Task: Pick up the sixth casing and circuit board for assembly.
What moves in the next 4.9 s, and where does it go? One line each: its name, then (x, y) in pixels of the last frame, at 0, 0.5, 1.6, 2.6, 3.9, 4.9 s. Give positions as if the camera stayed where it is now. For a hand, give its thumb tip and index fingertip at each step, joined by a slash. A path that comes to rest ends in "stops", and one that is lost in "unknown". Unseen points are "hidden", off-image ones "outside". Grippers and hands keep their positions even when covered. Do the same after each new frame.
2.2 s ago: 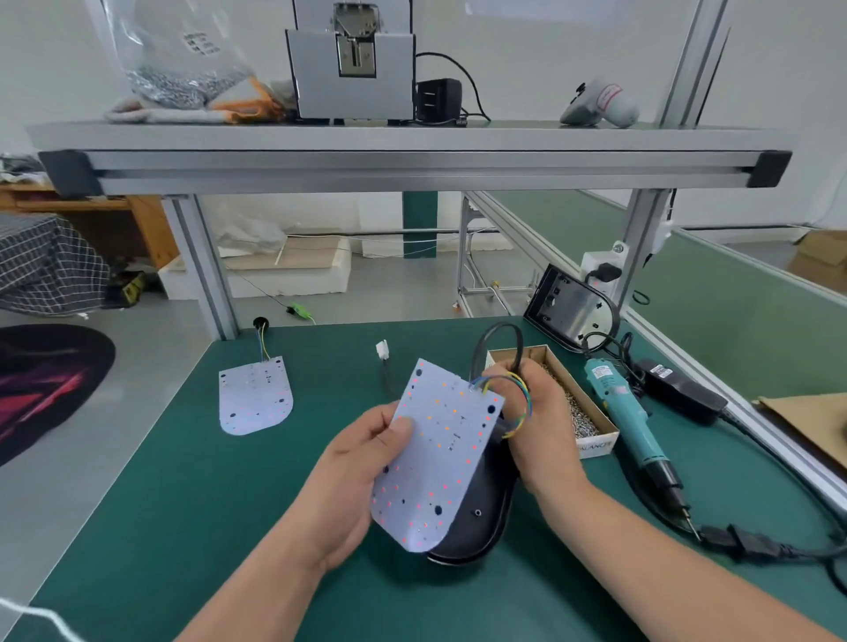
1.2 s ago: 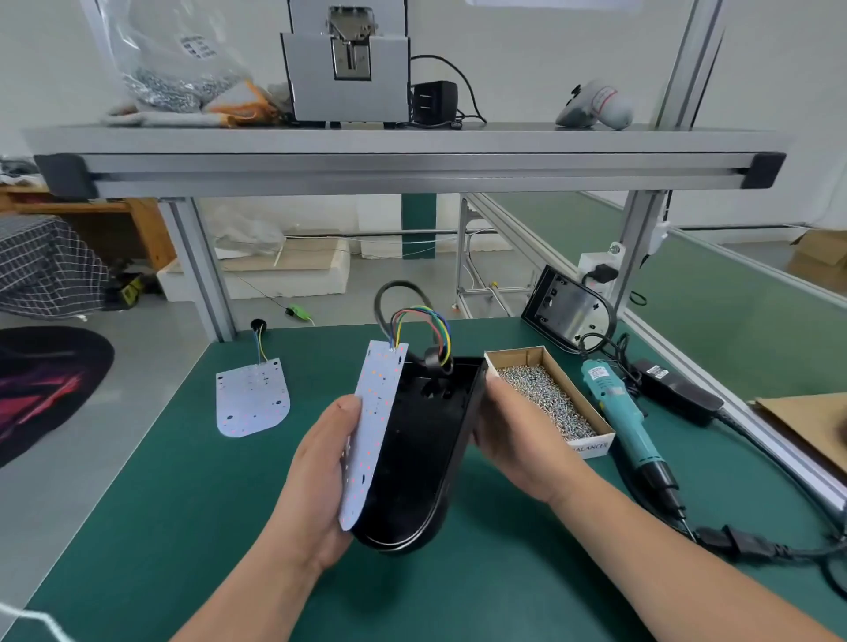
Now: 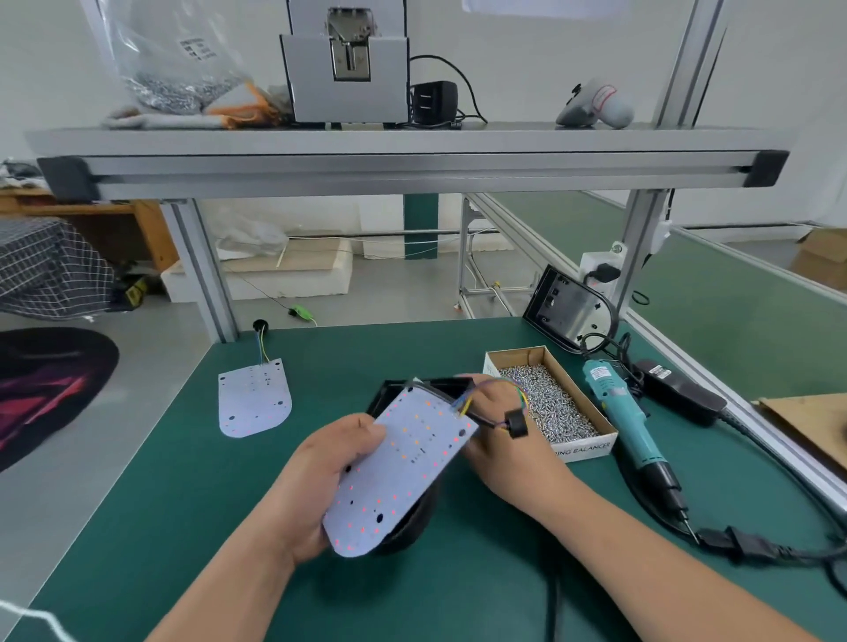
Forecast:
white LED circuit board with cable: (398, 467) (407, 480) (328, 406) (408, 463) (400, 454) (487, 490)
black plastic casing: (414, 510) (443, 508) (366, 407) (447, 479) (445, 449) (415, 399)
left hand: (385, 438)/(366, 454) (389, 452)/(357, 461) (319, 400)/(326, 398) (387, 432)/(386, 444) (383, 418)/(385, 431) (449, 454)/(444, 387)
right hand: (466, 415)/(445, 408) (463, 427)/(461, 443) (500, 513)/(467, 488) (453, 428)/(439, 431) (466, 380)/(449, 374) (433, 366)/(456, 343)

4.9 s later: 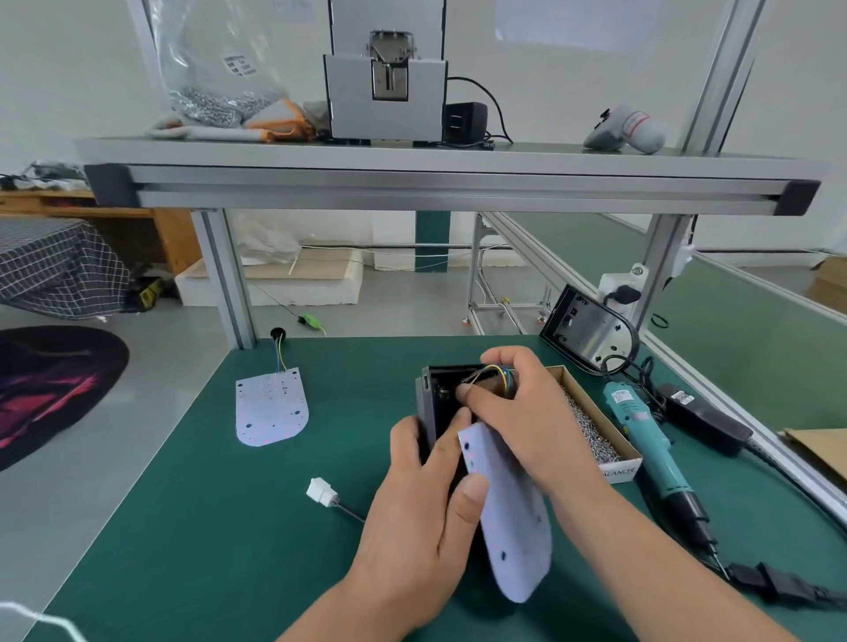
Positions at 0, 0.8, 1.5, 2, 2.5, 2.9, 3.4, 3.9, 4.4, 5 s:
white LED circuit board with cable: (511, 514) (508, 518) (499, 519) (501, 518) (503, 516) (499, 523) (501, 523) (472, 502) (454, 470) (455, 473)
black plastic casing: (443, 417) (444, 444) (442, 440) (443, 433) (445, 444) (440, 443) (446, 441) (417, 464) (454, 473) (458, 473)
left hand: (478, 475)/(472, 405) (432, 454)/(416, 388) (426, 456)/(415, 389) (433, 457)/(423, 384) (443, 464)/(440, 391) (443, 472)/(431, 393) (439, 476)/(445, 390) (422, 446)/(425, 400) (439, 446)/(425, 402) (437, 454)/(432, 413)
right hand: (458, 383)/(481, 361) (461, 386)/(471, 378) (458, 394)/(473, 404) (463, 393)/(453, 389) (460, 387)/(475, 404) (449, 396)/(468, 424) (448, 397)/(453, 413) (470, 413)/(460, 383) (475, 398)/(477, 378) (469, 446)/(456, 431)

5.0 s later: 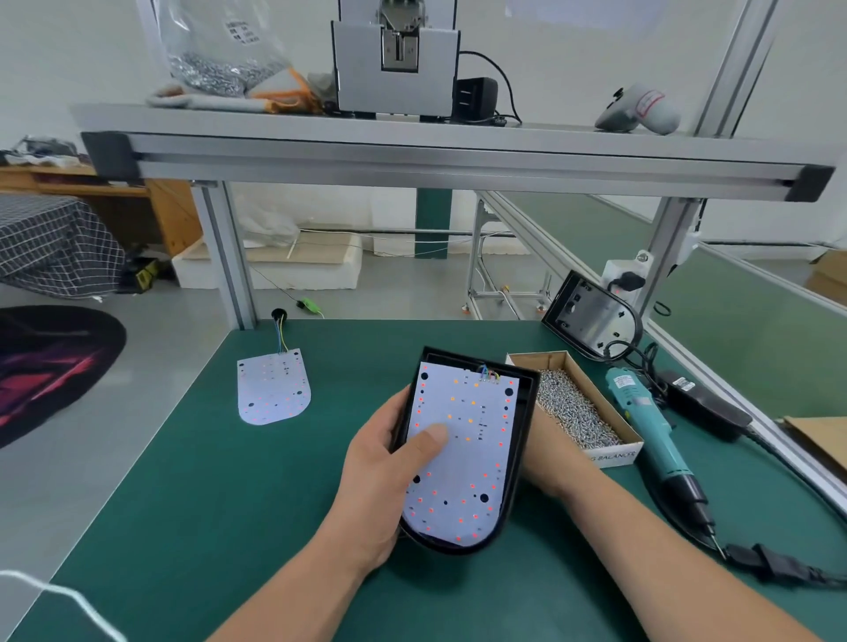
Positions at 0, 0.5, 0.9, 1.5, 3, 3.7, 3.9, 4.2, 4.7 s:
white LED circuit board with cable: (459, 453) (457, 446) (464, 456) (463, 461) (460, 475) (463, 475) (459, 480) (453, 464) (443, 452)
black plastic casing: (462, 453) (458, 446) (465, 456) (464, 461) (460, 475) (459, 475) (455, 480) (450, 465) (442, 454)
left hand: (442, 434)/(437, 394) (437, 425)/(434, 396) (444, 427)/(442, 405) (435, 434)/(441, 425) (429, 434)/(432, 414) (440, 428)/(445, 412) (439, 425)/(444, 408) (432, 418)/(448, 407) (420, 411)/(441, 409)
right hand: (472, 427)/(460, 412) (487, 410)/(462, 403) (479, 388)/(477, 382) (474, 399)/(487, 376) (463, 441)/(459, 404) (454, 438)/(439, 437) (463, 420)/(457, 432) (461, 429)/(450, 403) (481, 435)/(493, 424)

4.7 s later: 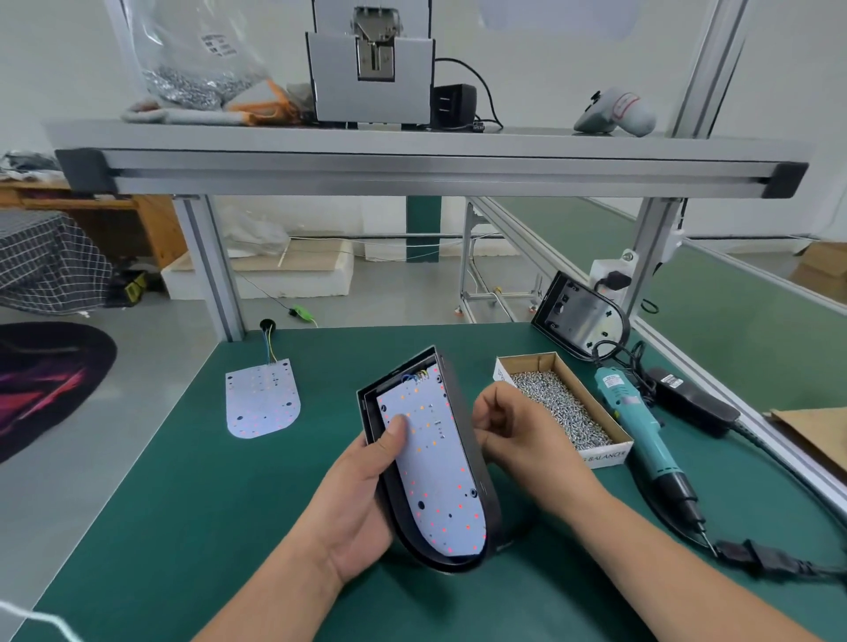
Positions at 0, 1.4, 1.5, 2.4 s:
white LED circuit board with cable: (433, 459) (430, 459) (429, 463) (430, 493)
black plastic casing: (431, 462) (429, 463) (429, 465) (439, 501)
left hand: (408, 420)/(430, 416) (406, 416)/(435, 417) (407, 418)/(436, 416) (437, 443)/(455, 440)
right hand: (472, 440)/(482, 429) (459, 428)/(456, 439) (459, 424)/(458, 437) (464, 419)/(455, 424)

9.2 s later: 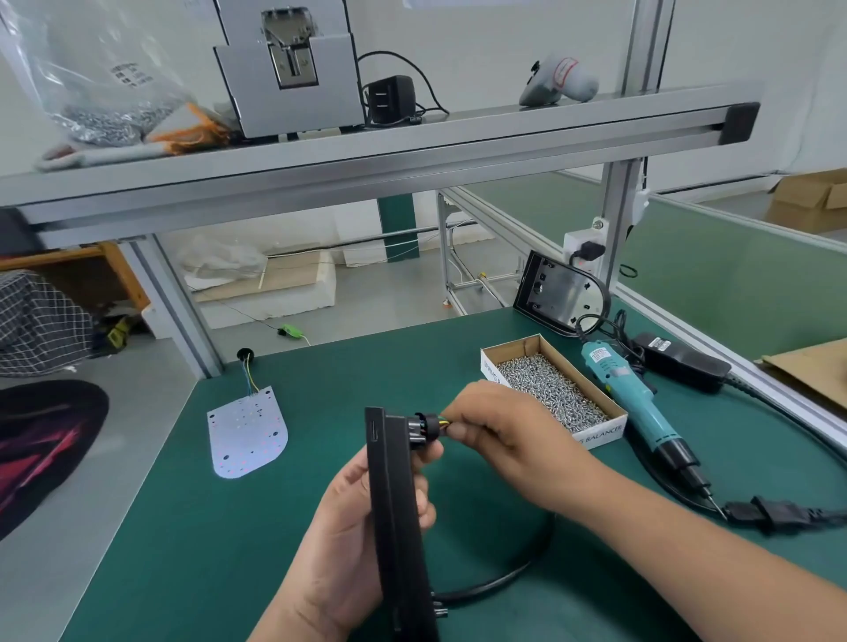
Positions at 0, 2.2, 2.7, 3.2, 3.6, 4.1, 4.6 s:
black plastic casing: (398, 524) hidden hidden (381, 521) (402, 527) (411, 520) (447, 504)
right hand: (451, 423)/(448, 434) (438, 416)/(427, 404) (417, 430)/(401, 418) (414, 429)/(399, 431) (420, 427)/(407, 422) (413, 428)/(392, 415) (470, 410)/(458, 425)

